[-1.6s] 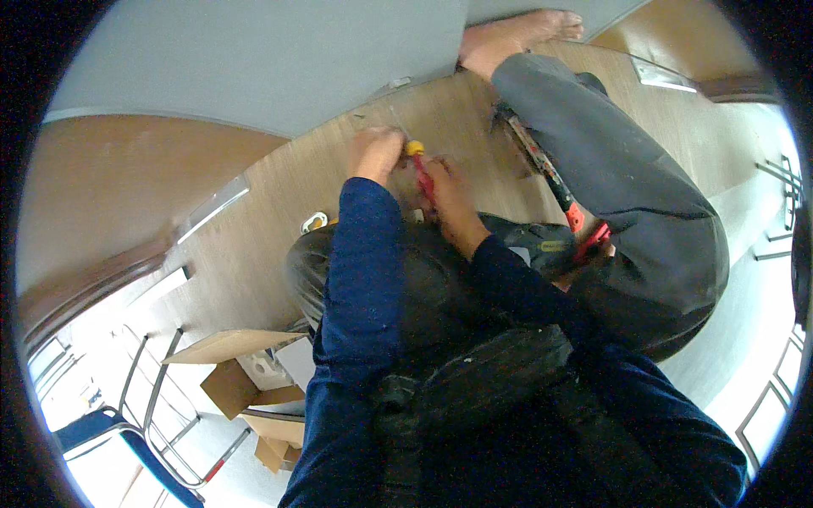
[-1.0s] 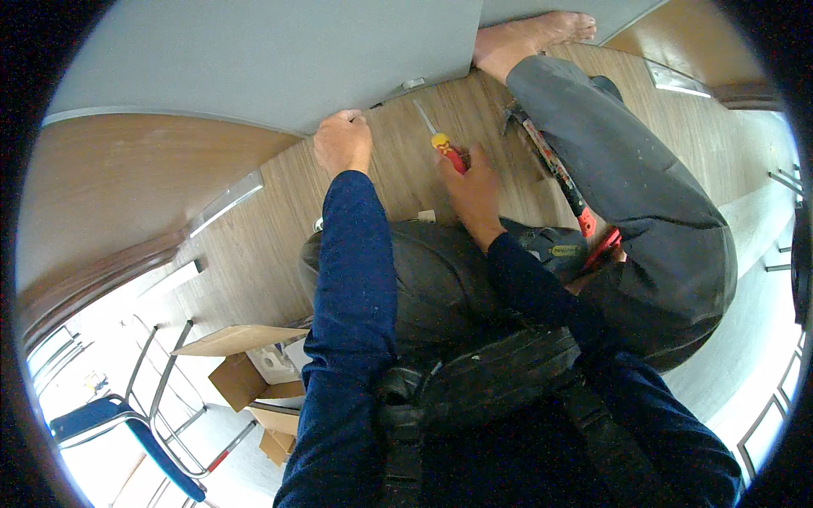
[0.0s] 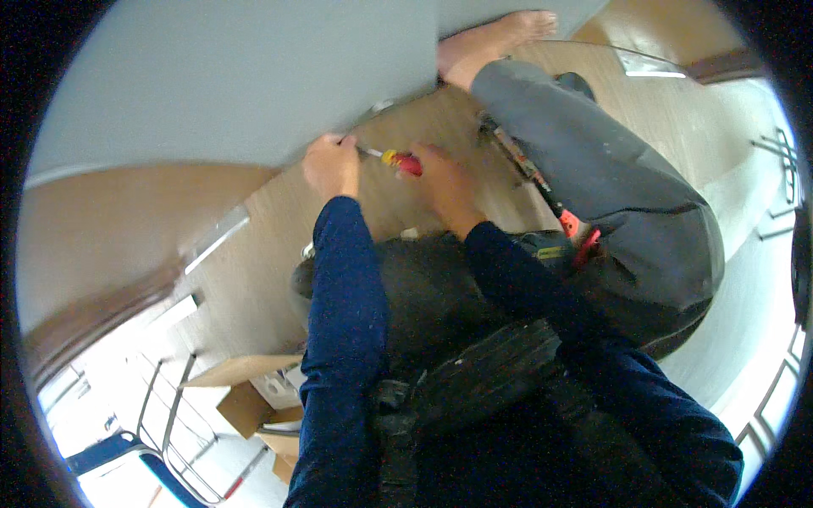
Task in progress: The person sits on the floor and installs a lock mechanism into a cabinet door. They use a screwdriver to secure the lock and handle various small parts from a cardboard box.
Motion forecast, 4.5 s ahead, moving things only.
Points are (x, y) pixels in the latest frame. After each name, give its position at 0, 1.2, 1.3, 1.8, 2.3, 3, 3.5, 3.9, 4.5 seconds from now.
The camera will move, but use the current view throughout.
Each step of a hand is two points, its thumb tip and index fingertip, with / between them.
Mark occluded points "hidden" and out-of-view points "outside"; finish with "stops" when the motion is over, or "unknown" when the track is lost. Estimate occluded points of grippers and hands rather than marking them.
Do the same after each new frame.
red and yellow screwdriver: (394, 159) (408, 173) (410, 171) (401, 170) (399, 167) stops
small metal screw: (340, 141) (374, 122) (374, 121) (378, 116) (375, 113) stops
left hand: (351, 137)/(340, 140) (370, 119)/(375, 121) (371, 119)/(377, 121) (372, 115)/(382, 117) (377, 127)/(389, 130) (387, 126)/(387, 131) (389, 126)/(392, 130) (387, 126)/(391, 131) (390, 128)/(399, 132)
right hand: (403, 175)/(411, 153) (416, 189)/(422, 181) (415, 186)/(424, 177) (405, 186)/(411, 176) (402, 174)/(402, 178) (407, 177)/(411, 180) (409, 180)/(410, 186) (410, 182)/(408, 187) (413, 181)/(397, 190)

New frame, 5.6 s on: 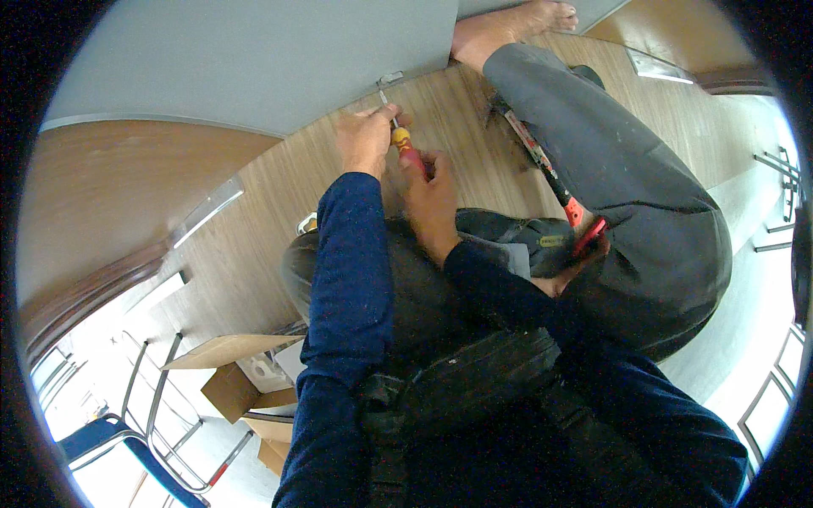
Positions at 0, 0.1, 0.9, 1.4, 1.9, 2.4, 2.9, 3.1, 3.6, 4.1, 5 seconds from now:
left hand: (392, 105)/(399, 115) (393, 104)/(402, 114) (394, 104)/(399, 110) (393, 103)/(401, 108) (392, 98)/(396, 108) (386, 99)/(387, 106) (387, 99)/(381, 107) (388, 98)/(378, 109) (397, 96)/(383, 105) (396, 90)/(392, 97) (384, 92)/(393, 97)
right hand: (412, 151)/(415, 151) (417, 150)/(401, 155) (409, 152)/(403, 157) (412, 140)/(393, 155) (418, 149)/(398, 154) (414, 145)/(396, 156) (403, 148)/(394, 158) (408, 140)/(393, 152) (413, 139)/(391, 153) (408, 137)/(409, 145) (395, 160)/(408, 164)

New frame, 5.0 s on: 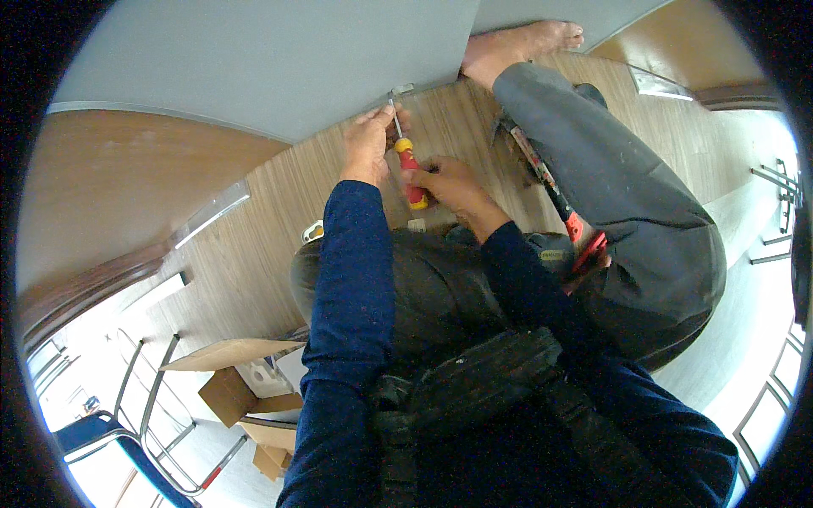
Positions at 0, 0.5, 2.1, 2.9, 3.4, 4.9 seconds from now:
red and yellow screwdriver: (405, 151) (409, 151) (406, 156) (411, 155) (416, 152) (446, 156)
left hand: (392, 105)/(400, 110) (400, 115)/(399, 118) (393, 102)/(394, 105) (397, 100)/(398, 103) (391, 98)/(399, 103) (390, 127)/(391, 125)
right hand: (402, 173)/(413, 177) (402, 174)/(412, 176) (401, 170)/(400, 177) (408, 172)/(413, 177) (408, 179)/(425, 169) (446, 177)/(460, 171)

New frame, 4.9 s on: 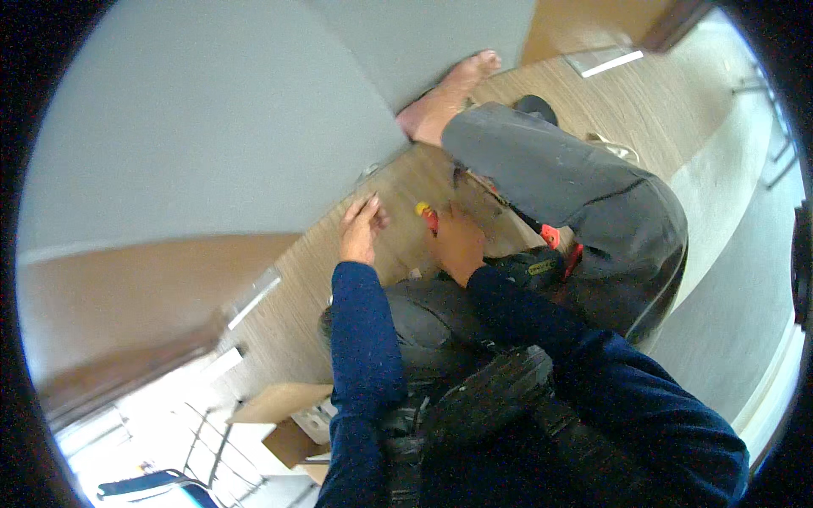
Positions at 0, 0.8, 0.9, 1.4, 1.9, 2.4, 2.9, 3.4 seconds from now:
clear plastic parts bag: hidden hidden hidden (321, 432) (336, 401) (313, 424) stops
left hand: (373, 200)/(375, 197) (389, 257)/(379, 258) (394, 250)/(388, 252) (381, 381)/(371, 376) (340, 409)/(335, 410) (360, 429)/(351, 426) (421, 381)/(445, 364) (398, 403)/(392, 388)
right hand: (430, 228)/(441, 219) (424, 230)/(434, 219) (427, 228)/(438, 214) (450, 203)/(448, 183) (466, 195)/(460, 184) (466, 189)/(462, 176) (458, 196)/(451, 187) (469, 200)/(461, 196)

